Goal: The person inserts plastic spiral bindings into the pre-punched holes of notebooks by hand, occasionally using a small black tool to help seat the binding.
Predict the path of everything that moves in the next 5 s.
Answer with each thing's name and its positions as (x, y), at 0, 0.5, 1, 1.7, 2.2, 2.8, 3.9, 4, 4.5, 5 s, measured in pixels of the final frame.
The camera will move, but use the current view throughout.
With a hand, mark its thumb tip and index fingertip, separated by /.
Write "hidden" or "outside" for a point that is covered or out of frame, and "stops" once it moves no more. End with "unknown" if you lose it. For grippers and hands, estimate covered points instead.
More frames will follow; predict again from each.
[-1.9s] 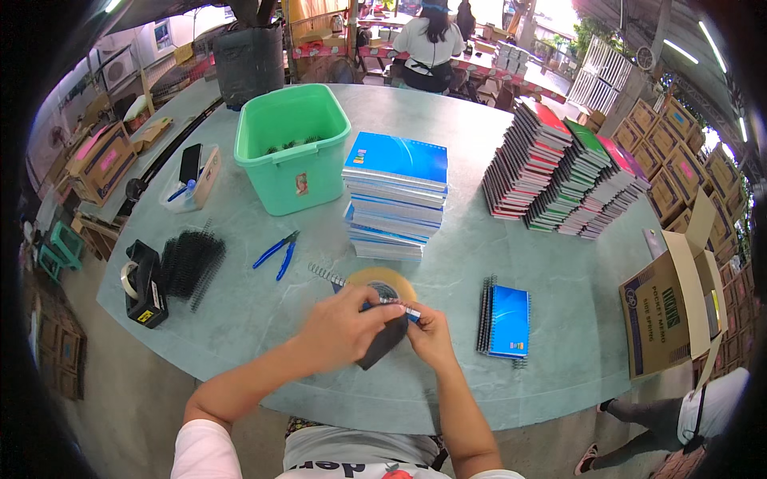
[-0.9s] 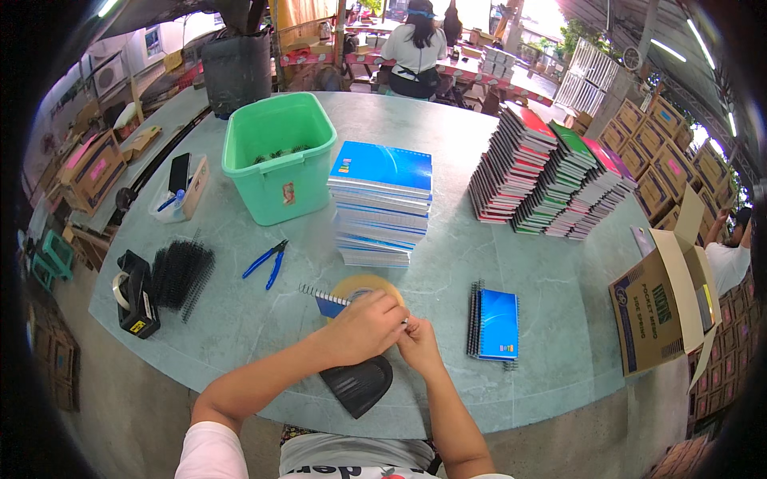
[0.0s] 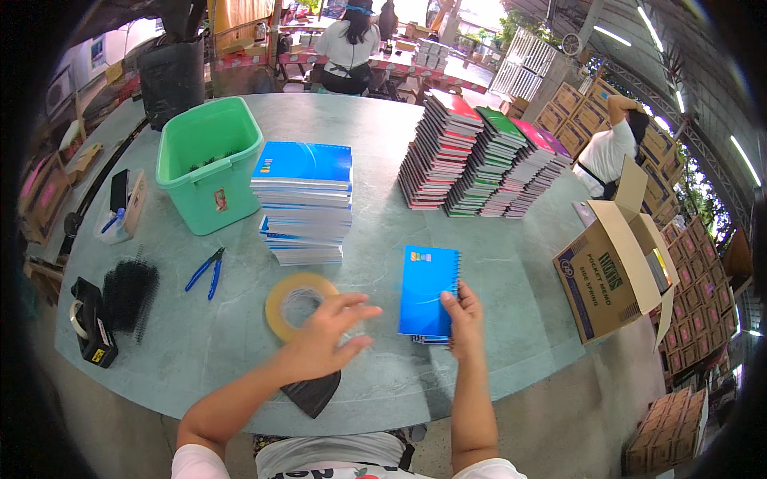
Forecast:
blue spiral-bound notebook: (429, 292) (440, 307) stops
blue pocket notebook: (303, 163) (303, 163) (303, 163) (296, 159) (288, 158) (296, 125) (302, 317) stops
black spiral coil: hidden hidden hidden hidden hidden hidden hidden (145, 316) (243, 346) (252, 348)
left hand: (366, 347)/(376, 314) (276, 321)/(274, 306) (268, 319)/(264, 315) (250, 249)/(246, 240) (284, 170)/(278, 173) (279, 182)/(239, 159) (165, 304)/(154, 296) (164, 309)/(154, 303) (264, 325)/(262, 315) (256, 306)/(264, 327)
right hand: (438, 298)/(439, 281) (462, 313)/(476, 291) (287, 183)/(254, 155) (290, 167)/(273, 155) (292, 176)/(274, 154) (305, 135)/(293, 112) (306, 317)/(302, 307) (304, 315)/(300, 305) (300, 311)/(289, 296) (303, 315)/(286, 302)

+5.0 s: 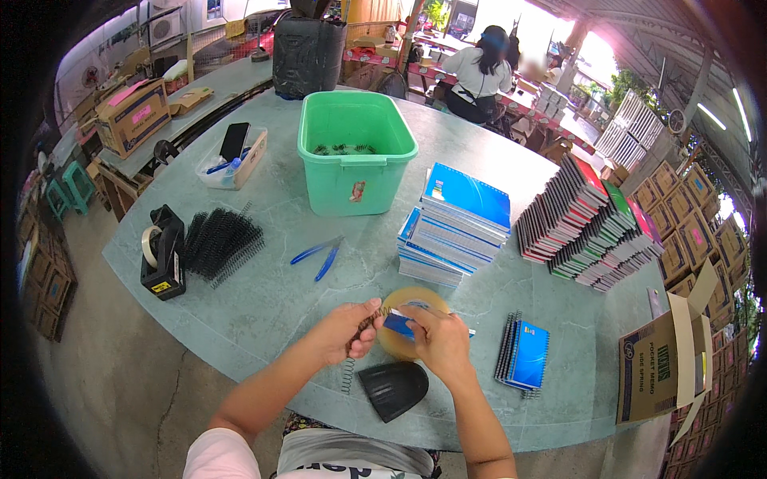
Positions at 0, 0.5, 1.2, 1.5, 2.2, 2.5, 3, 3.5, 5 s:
black rounded hand tool: (393, 388) (393, 388) (395, 328) (397, 334) (410, 335) (424, 345) (399, 380) stops
black spiral coil: (357, 342) (345, 312) (360, 300) (366, 295) (377, 311) (385, 311) (407, 321) (417, 316) (420, 309)
left hand: (377, 305)/(378, 327) (377, 320)/(372, 312) (370, 324)/(384, 284) (376, 334)/(396, 310) (400, 328)/(419, 308) (417, 342)/(439, 325) (419, 361)/(428, 335) (429, 331)/(434, 310) (450, 333)/(454, 319)
right hand: (417, 327)/(406, 310) (401, 316)/(404, 304) (443, 331)/(447, 320) (436, 334)/(440, 320) (433, 338)/(433, 324) (430, 341)/(430, 328) (431, 337)/(431, 322) (443, 336)/(445, 321) (449, 331)/(443, 324)

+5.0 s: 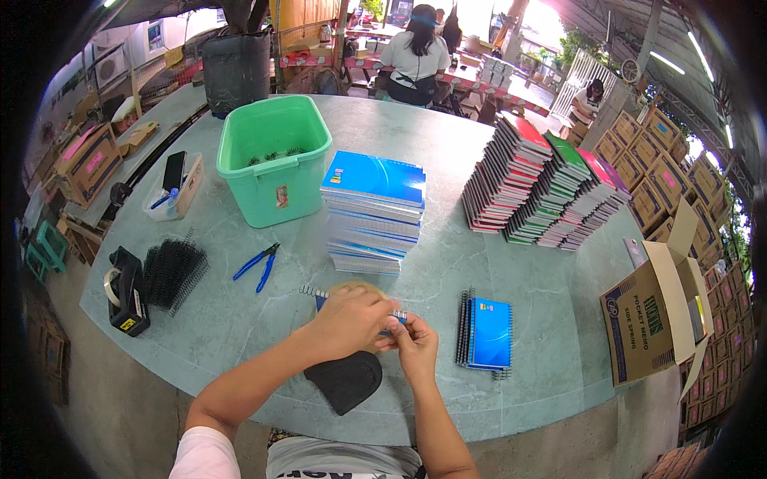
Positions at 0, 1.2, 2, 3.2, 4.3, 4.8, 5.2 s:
blue pocket notebook: (362, 316) (431, 323) (493, 340) stops
blue pocket notebook: (375, 177) (375, 177) (375, 177) (337, 281) (365, 322) (367, 314) (358, 316)
black spiral coil: (354, 304) (435, 313) (511, 340) stops
black spiral coil: hidden hidden hidden hidden (229, 301) (255, 319) (280, 330)
left hand: (388, 325)/(390, 309) (394, 310)/(406, 291) (294, 310)/(294, 302) (282, 278)/(297, 249) (251, 287)/(248, 278) (284, 313)/(283, 302) (312, 317)/(310, 317)
right hand: (393, 322)/(387, 316) (449, 343)/(452, 326) (467, 326)/(475, 307) (361, 284)/(371, 250) (356, 326)/(351, 317) (354, 312)/(351, 303) (351, 318)/(334, 303)

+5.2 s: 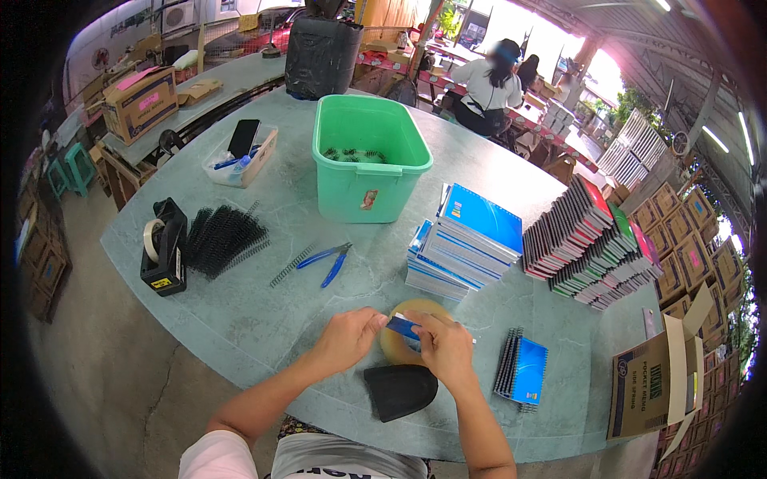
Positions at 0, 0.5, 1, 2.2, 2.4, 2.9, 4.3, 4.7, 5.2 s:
black rounded hand tool: (400, 390) (400, 390) (411, 366) (431, 355) (436, 319) (416, 413) (403, 401) stops
blue pocket notebook: (423, 332) (428, 329) (427, 328) (439, 335) (433, 335) (425, 333) (440, 338) (440, 341) (429, 332)
black spiral coil: (348, 332) (351, 310) (373, 297) (413, 307) (414, 320) (407, 316) (419, 323) (421, 329) (415, 319)
left hand: (387, 326)/(380, 325) (381, 323)/(377, 311) (394, 370)/(415, 335) (419, 329)/(438, 314) (430, 322)/(451, 308) (425, 397)/(428, 382) (431, 342)/(431, 324) (435, 345)/(435, 325) (458, 356)/(463, 341)
right hand: (422, 333)/(411, 317) (402, 317)/(409, 309) (439, 329)/(444, 319) (434, 346)/(435, 332) (433, 347)/(433, 334) (433, 345)/(437, 326) (441, 346)/(444, 328) (450, 346)/(451, 333) (443, 347)/(441, 338)

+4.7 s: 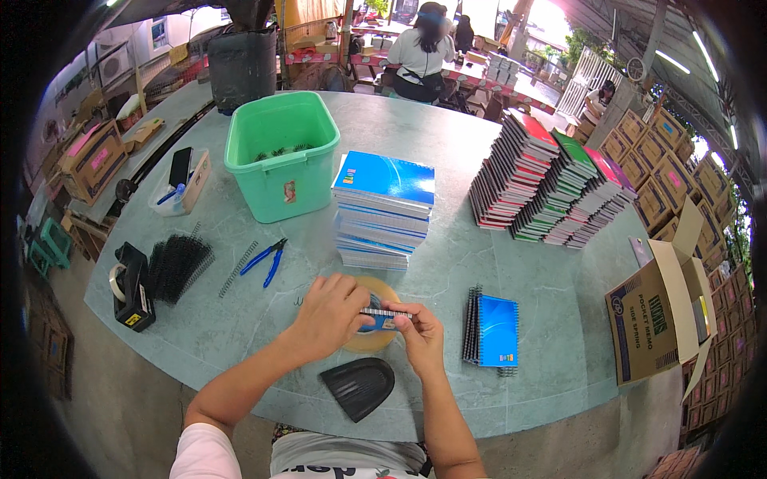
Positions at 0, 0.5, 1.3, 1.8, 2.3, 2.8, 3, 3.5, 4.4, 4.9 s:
blue pocket notebook: (366, 319) (359, 311) (356, 309) (375, 303) (498, 329) stops
blue pocket notebook: (385, 177) (385, 177) (385, 177) (385, 177) (385, 177) (385, 177) (385, 177) (385, 177) (375, 173) (374, 311)
black spiral coil: (354, 309) (352, 300) (351, 301) (386, 295) (517, 333) (516, 334) (517, 331) hidden hidden (519, 335)
left hand: (371, 323)/(366, 302) (401, 330)/(403, 314) (396, 331)/(401, 320) (382, 328)/(383, 303) (367, 328)/(371, 312) (335, 319)/(341, 313) (306, 308)/(307, 301) (293, 311)/(293, 304) (298, 308)/(295, 299) (351, 313)/(349, 288)
right hand: (391, 321)/(390, 307) (392, 323)/(389, 314) (391, 323)/(389, 311) (414, 314)/(413, 305) (512, 332)/(520, 320) (504, 348)/(514, 323) (479, 370)/(486, 342) (398, 231)/(385, 208) (370, 171)/(360, 153) (396, 325)/(404, 310)

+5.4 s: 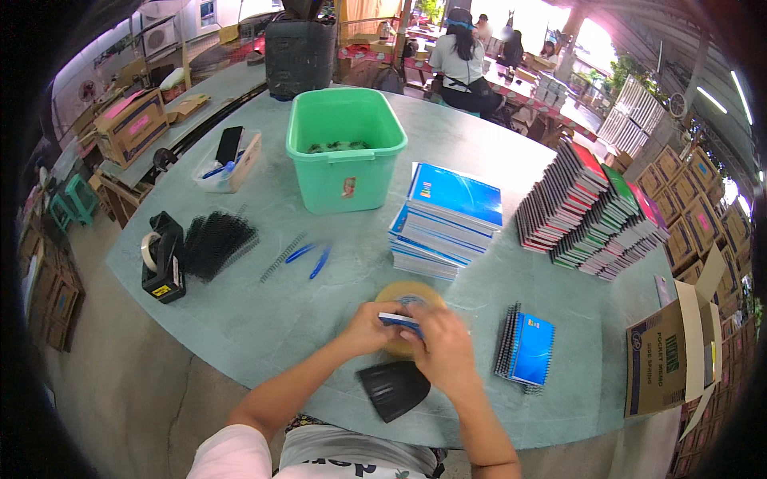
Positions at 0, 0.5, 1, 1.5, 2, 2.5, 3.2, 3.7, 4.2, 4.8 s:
black rounded hand tool: (394, 388) (394, 388) (394, 388) (394, 388) (405, 391) (378, 352) (390, 296) (429, 341) (399, 394) (399, 394)
black spiral coil: (282, 257) (269, 253) (320, 318) (336, 304) (340, 299) (359, 280) (388, 299) (395, 299) (404, 315) (407, 314)
left hand: (402, 336)/(407, 321) (291, 243)/(288, 238) (371, 311)/(366, 303) (364, 309)/(363, 297) (398, 381)/(399, 362) (363, 321)/(377, 299) (382, 315)/(406, 297) (413, 336)/(431, 316) (416, 331)/(417, 314) (431, 336)/(435, 319)
right hand: (413, 332)/(415, 312) (404, 312)/(402, 298) (406, 313)/(395, 294) (390, 315)/(389, 303) (381, 312)/(385, 297) (431, 324)/(432, 312) (426, 330)/(428, 316) (426, 333)/(424, 317) (432, 334)/(431, 313) (427, 337)/(429, 327)

